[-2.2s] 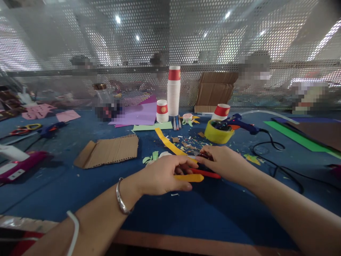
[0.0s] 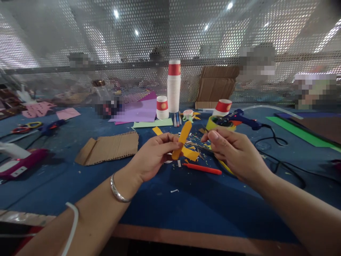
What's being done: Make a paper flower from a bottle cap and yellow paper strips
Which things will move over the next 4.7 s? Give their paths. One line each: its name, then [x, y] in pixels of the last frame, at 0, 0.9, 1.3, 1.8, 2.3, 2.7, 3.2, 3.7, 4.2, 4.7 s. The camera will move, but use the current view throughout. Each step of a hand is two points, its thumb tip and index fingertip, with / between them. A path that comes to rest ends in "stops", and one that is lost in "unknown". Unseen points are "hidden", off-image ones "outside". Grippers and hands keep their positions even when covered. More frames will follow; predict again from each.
orange marker pen: [204, 169] [204, 169] [204, 169] [204, 169] [204, 169] [204, 169] [204, 169] [195, 161] stops
small dark-handled snips: [210, 135] [193, 148] [194, 149] [194, 150] [194, 150] [194, 150] [194, 149] [203, 166] [200, 168] [199, 171]
rounded yellow paper strip: [182, 141] [188, 145] [187, 145] [187, 148] [187, 148] [188, 149] [175, 155] [170, 196] [176, 174] [178, 179]
left hand: [185, 145]/[177, 145] [192, 149]/[186, 150] [192, 150]/[177, 142] [191, 154]/[191, 142] [190, 154]/[191, 136] [191, 155]/[193, 137] [183, 148]/[184, 130] [177, 195]/[194, 193] [177, 174]/[177, 172] [173, 176]/[174, 177]
right hand: [205, 133]/[203, 144] [190, 149]/[205, 164] [190, 150]/[207, 165] [189, 152]/[204, 166] [190, 150]/[204, 165] [191, 151]/[208, 166] [189, 153]/[210, 163] [194, 167]/[209, 174] [196, 168]/[204, 171] [198, 174]/[206, 174]

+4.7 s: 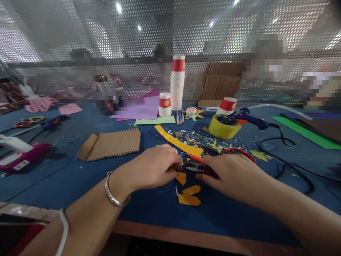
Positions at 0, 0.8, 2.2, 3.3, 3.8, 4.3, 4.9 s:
orange marker pen: [197, 159] hidden [201, 164] [204, 162] [198, 178] [202, 169] [199, 161]
left hand: [176, 173]/[177, 175] [176, 162]/[181, 168] [177, 172]/[179, 169] [174, 186]/[181, 189] unknown
right hand: [201, 172]/[209, 172] [208, 160]/[206, 159] [201, 163]/[195, 157] [198, 162]/[192, 161] [203, 179]/[183, 179] [198, 171]/[186, 169] [190, 160]/[193, 164]

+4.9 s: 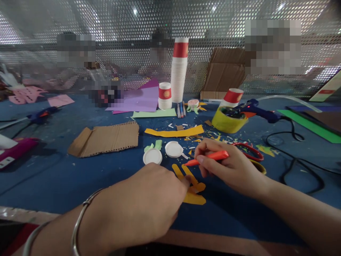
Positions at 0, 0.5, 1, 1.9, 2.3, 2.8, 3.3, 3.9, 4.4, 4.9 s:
left hand: [177, 203]/[187, 195] [176, 202]/[182, 197] [176, 202]/[184, 194] [176, 203]/[186, 191] [176, 202]/[184, 194] [176, 202]/[185, 195] [174, 203]/[183, 195] [176, 204]/[180, 201] [175, 203]/[177, 201] [175, 204]/[179, 196]

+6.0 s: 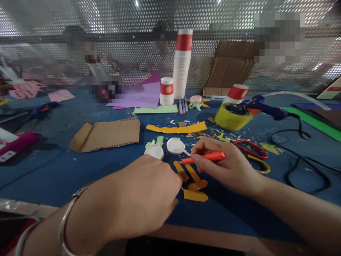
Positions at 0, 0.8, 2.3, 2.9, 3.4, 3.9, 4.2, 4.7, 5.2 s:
orange marker pen: [203, 158] [197, 159] [199, 160] [200, 160] [200, 161] [200, 161] [199, 161] [198, 161] [207, 149]
right hand: [193, 155]/[196, 162] [187, 157]/[190, 163] [190, 156]/[194, 164] [191, 156]/[194, 164] [190, 157]/[193, 165] [189, 156]/[192, 164] [188, 157]/[191, 165] [189, 158]/[192, 165] [197, 145]/[199, 152]

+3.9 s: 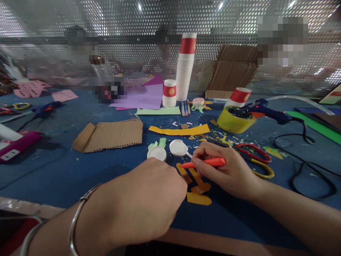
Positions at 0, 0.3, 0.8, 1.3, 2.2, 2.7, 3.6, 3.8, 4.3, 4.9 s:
orange marker pen: [204, 164] [202, 164] [201, 164] [211, 152] [205, 162] [203, 161] [208, 169] stops
white round cap with tab: [178, 148] [178, 148] [178, 148] [178, 148] [190, 147] [184, 144] [173, 142] stops
small brown cardboard piece: [184, 126] [184, 126] [184, 126] [184, 126] [184, 126] [184, 126] [184, 126] [184, 126] [183, 109] [202, 131]
left hand: [167, 198]/[170, 203] [167, 199]/[175, 200] [168, 199]/[175, 200] [174, 186]/[167, 197] [174, 134]/[173, 136] [173, 148]/[184, 137] [167, 123]/[172, 121] [176, 124]/[178, 126] [177, 115]/[179, 113] [205, 129]/[202, 127]
right hand: [193, 159]/[196, 167] [192, 160]/[195, 167] [192, 160]/[195, 168] [201, 147]/[203, 155] [208, 164]/[201, 164] [206, 166]/[200, 165] [210, 152]/[208, 156] [216, 145]/[215, 150] [230, 131]/[228, 136] [218, 137]/[214, 138]

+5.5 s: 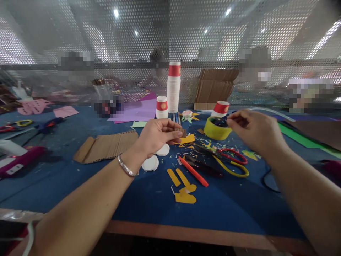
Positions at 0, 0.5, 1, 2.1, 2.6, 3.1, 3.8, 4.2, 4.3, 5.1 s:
blue hot glue gun: [232, 119] [239, 121] [255, 97] [244, 109] [219, 126] [219, 128] [219, 129] [219, 129] [218, 129] [227, 119]
small brown cardboard piece: [180, 133] [172, 128] [175, 128] [174, 126] [176, 129] stops
left hand: [184, 134]/[182, 130] [175, 129]/[172, 127] [175, 130]/[173, 128] [178, 133]/[176, 123] [180, 137]/[179, 128] [181, 139]/[181, 130] [181, 139]/[180, 131] [181, 139]/[180, 131] [181, 138]/[180, 131] [180, 135]/[179, 127]
right hand: [230, 123]/[228, 122] [238, 123]/[241, 125] [254, 110]/[257, 111] [229, 124]/[234, 129] [210, 137]/[223, 153] [211, 138]/[218, 153] [211, 139]/[219, 153] [211, 139]/[221, 155] [210, 139]/[221, 155] [215, 129]/[230, 143]

